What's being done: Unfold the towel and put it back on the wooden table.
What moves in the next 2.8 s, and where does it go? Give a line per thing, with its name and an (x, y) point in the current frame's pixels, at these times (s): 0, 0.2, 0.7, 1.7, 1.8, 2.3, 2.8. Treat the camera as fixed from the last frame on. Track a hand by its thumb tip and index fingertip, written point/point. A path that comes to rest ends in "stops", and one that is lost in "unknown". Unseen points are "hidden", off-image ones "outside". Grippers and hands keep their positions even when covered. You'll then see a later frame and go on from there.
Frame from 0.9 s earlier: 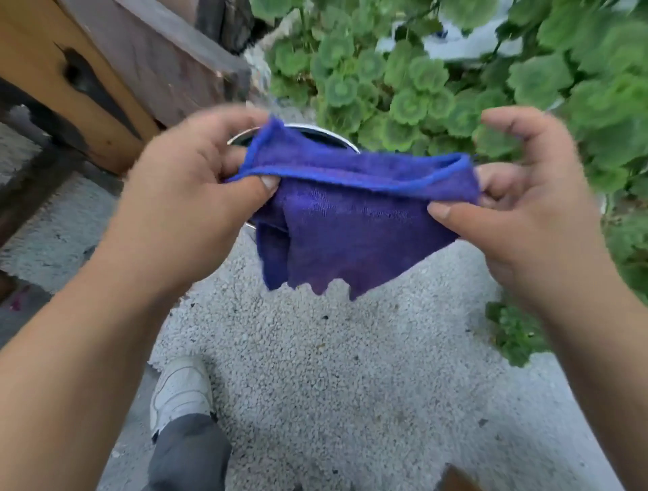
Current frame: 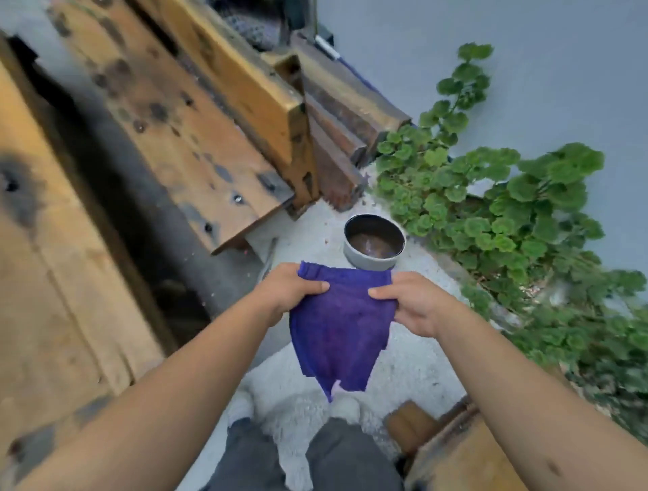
purple towel with blue trim: (342, 324) (276, 308) outside (36, 319) (27, 313) (40, 330) (18, 290)
left hand: (326, 290)/(322, 288) (246, 311)/(227, 297) outside outside outside (18, 383)/(22, 363) (26, 328)/(20, 300)
right hand: (368, 296)/(358, 287) (305, 311)/(306, 284) (17, 348)/outside (54, 270)/(60, 269) (49, 265)/(54, 262) (82, 329)/(81, 312) (49, 301)/(36, 280)

